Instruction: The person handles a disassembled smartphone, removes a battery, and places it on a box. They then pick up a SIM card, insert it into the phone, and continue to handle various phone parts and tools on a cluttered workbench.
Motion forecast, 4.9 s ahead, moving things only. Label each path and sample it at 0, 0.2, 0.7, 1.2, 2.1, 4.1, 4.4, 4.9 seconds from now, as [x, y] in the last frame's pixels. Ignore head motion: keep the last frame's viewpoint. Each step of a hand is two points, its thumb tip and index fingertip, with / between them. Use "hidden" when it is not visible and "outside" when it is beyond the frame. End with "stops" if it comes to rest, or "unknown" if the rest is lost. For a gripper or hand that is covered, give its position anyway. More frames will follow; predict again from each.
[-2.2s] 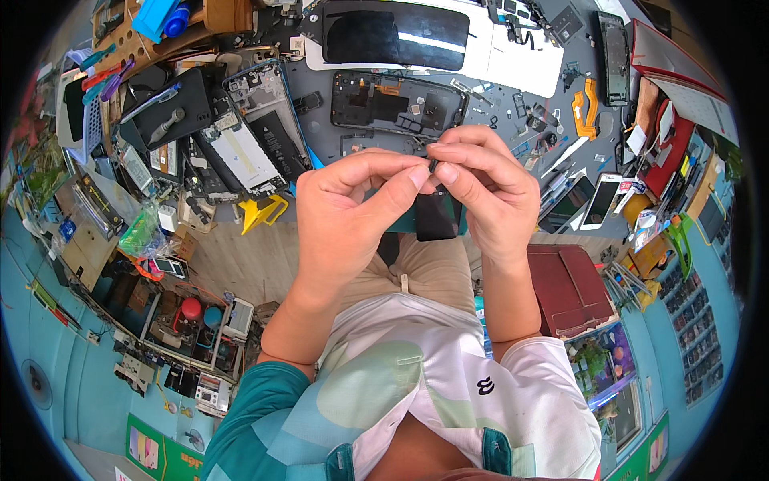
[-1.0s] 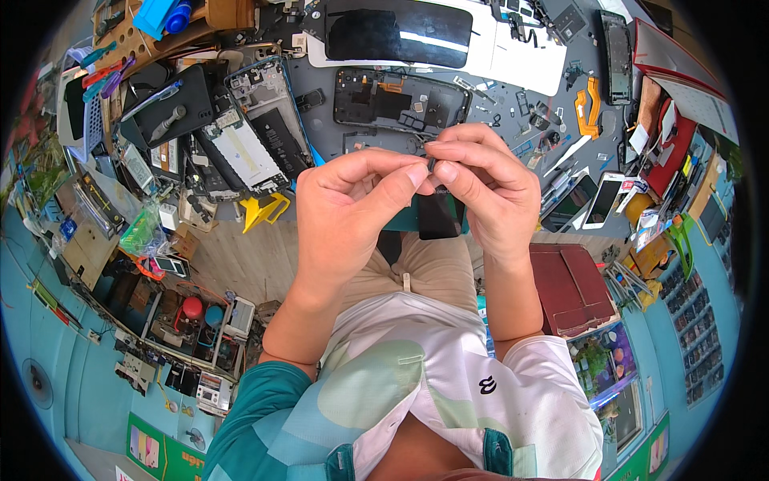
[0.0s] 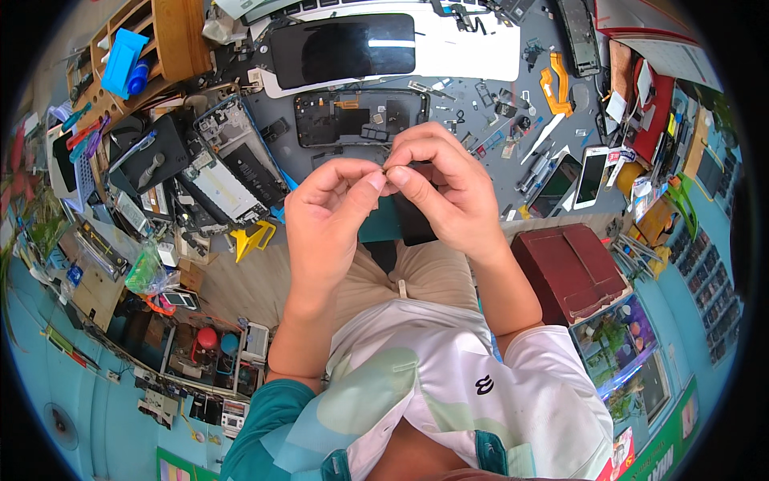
small black phone component: [384, 171] [394, 165] [463, 30] [463, 22] hidden hidden hidden hidden
left hand: [377, 179]/[381, 170] [386, 173]/[392, 166] [391, 178]/[394, 166] [390, 176]/[392, 165] [389, 229]/[389, 228] [362, 267]/[353, 268] [358, 255]/[348, 255] [344, 250]/[341, 251]
right hand: [399, 175]/[395, 165] [404, 167]/[402, 160] [468, 42]/[476, 38] [471, 31]/[481, 32] [405, 229]/[402, 223] [453, 228]/[455, 228] [452, 217]/[452, 218] [453, 213]/[453, 215]

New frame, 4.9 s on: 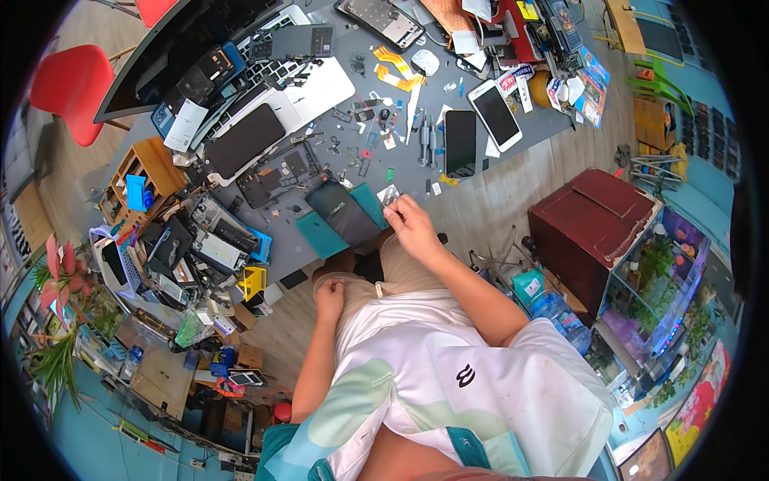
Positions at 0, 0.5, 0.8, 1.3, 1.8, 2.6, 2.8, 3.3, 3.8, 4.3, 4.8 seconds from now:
left hand: [342, 280]/[341, 282] [336, 278]/[336, 280] [339, 278]/[339, 280] [344, 275]/[345, 277] [345, 273]/[345, 274] [329, 273]/[333, 277] [315, 281]/[320, 283] [311, 323]/[317, 321] [354, 328]/[357, 323] [344, 354]/[347, 350] [338, 387]/[339, 385]
right hand: [388, 211]/[391, 213] [387, 210]/[390, 213] [391, 198]/[395, 202] [452, 41]/[449, 28] [450, 38]/[447, 22] [379, 113]/[388, 107] [299, 217]/[303, 213] [259, 341]/[263, 336] [288, 335]/[291, 324] [269, 303]/[275, 298] [254, 354]/[255, 348]

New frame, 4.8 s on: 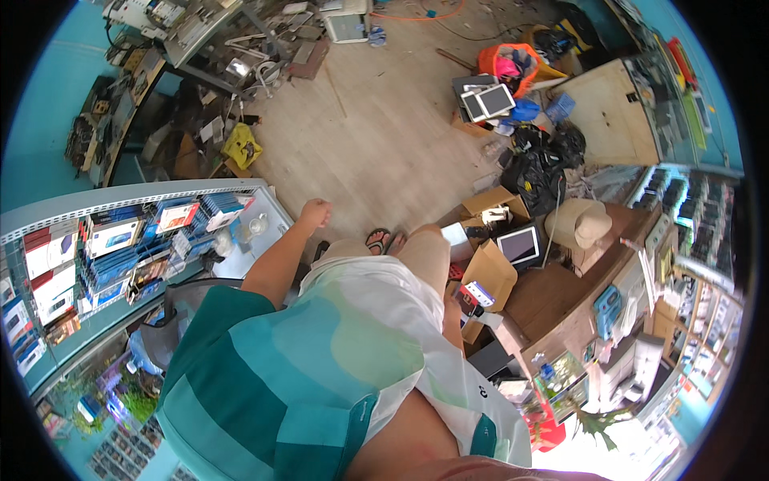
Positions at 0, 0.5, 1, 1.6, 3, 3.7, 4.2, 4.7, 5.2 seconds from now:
left hand: [332, 206]/[331, 209] [337, 179]/[340, 186] [354, 82]/[355, 89] [369, 7]/[371, 11] outside outside outside outside outside
right hand: [442, 295]/[439, 299] [494, 184]/[491, 189] [505, 73]/[504, 79] [502, 52]/[501, 56] unknown

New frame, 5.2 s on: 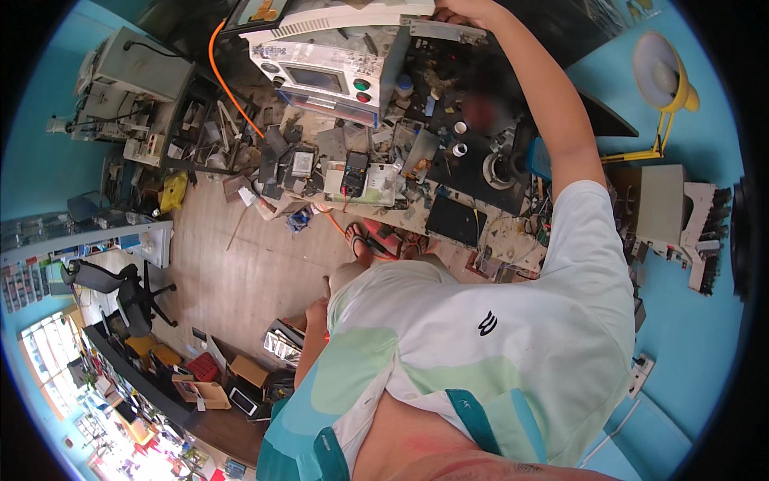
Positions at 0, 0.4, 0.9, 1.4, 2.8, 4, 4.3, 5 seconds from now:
black smartphone display panel: hidden hidden hidden hidden [545, 35] [409, 210] [417, 200] [409, 236]
translucent protective film with eagle print: hidden hidden hidden hidden hidden [409, 210] [416, 208] [496, 132]
left hand: [329, 303]/[328, 300] [326, 299]/[328, 301] [329, 296]/[332, 296] [330, 302]/[334, 302] [321, 239]/[328, 239] [367, 191]/[419, 163] [360, 193]/[419, 167] [355, 222]/[430, 190]
right hand: [430, 5]/[426, 10] outside outside/[435, 1] [443, 1]/[438, 3] [585, 57]/[586, 48] [428, 285]/[429, 268] [437, 274]/[436, 271] [614, 134]/[601, 109]

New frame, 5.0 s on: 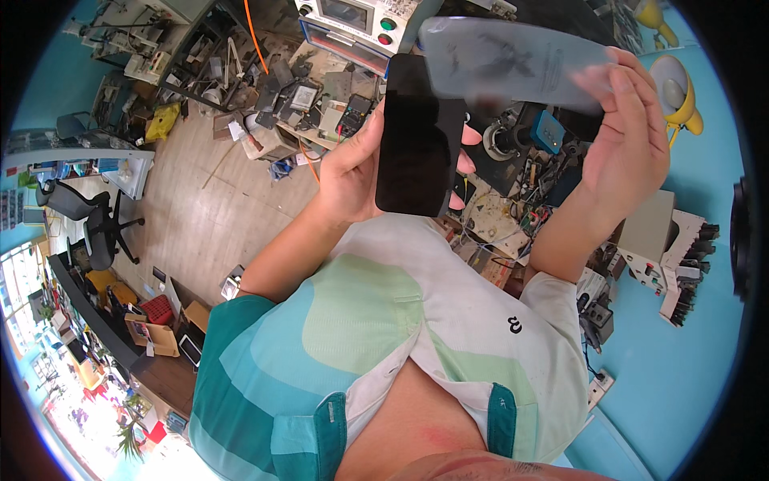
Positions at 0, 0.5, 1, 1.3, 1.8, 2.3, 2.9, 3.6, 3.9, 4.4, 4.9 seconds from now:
black smartphone display panel: [419, 136] [420, 135] [420, 125] [422, 122] [422, 120] [421, 121] [416, 116] [410, 108] [464, 105] outside outside
translucent protective film with eagle print: [519, 63] [609, 67] [433, 110] [425, 121] [422, 119] [421, 120] [416, 116] [410, 108] [464, 105] hidden hidden
left hand: [368, 104]/[448, 99] [364, 106]/[448, 94] [367, 105]/[437, 84] [370, 99]/[442, 81] [369, 97]/[441, 80] [370, 98]/[438, 77] [363, 96]/[432, 77] [389, 96]/[380, 42] [450, 103]/[435, 61] [353, 129]/[359, 114] [305, 151]/[314, 140]
right hand: [625, 85]/[615, 63] [670, 121]/[668, 101] [452, 193]/[460, 195] [437, 204]/[444, 202] [435, 204]/[441, 201] [431, 207]/[436, 201] [455, 195]/[477, 166] [463, 180]/[496, 141] [484, 147]/[503, 129] outside/[544, 1] outside

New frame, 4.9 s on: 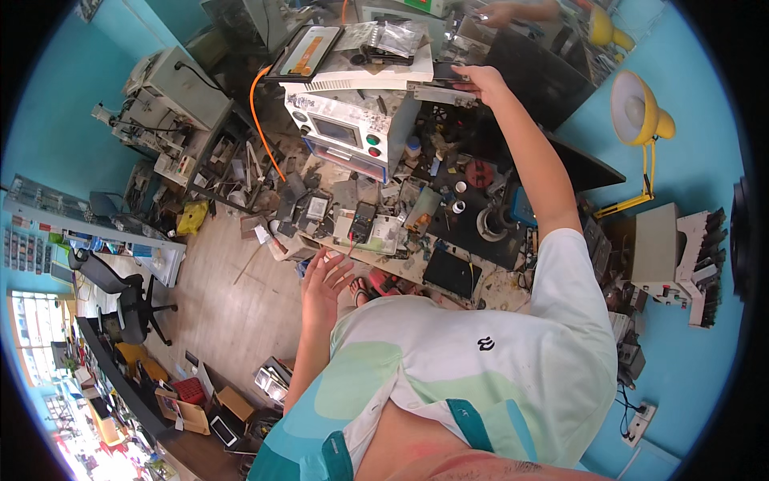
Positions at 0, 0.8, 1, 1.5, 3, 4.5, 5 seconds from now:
grey metal machine chamber door: [442, 95] [442, 95] [442, 95] [442, 95] [430, 73] hidden hidden
left hand: [319, 262]/[327, 250] [330, 257]/[335, 245] [379, 238]/[383, 227] [374, 247]/[375, 237] [427, 90]/[433, 70] [429, 84]/[428, 62] [435, 130]/[444, 112]
right hand: [453, 67]/[457, 71] [433, 61]/[440, 73] [429, 64]/[433, 68] [435, 39]/[424, 67] [434, 67]/[430, 61] [490, 147]/[484, 138] [464, 307]/[476, 299]

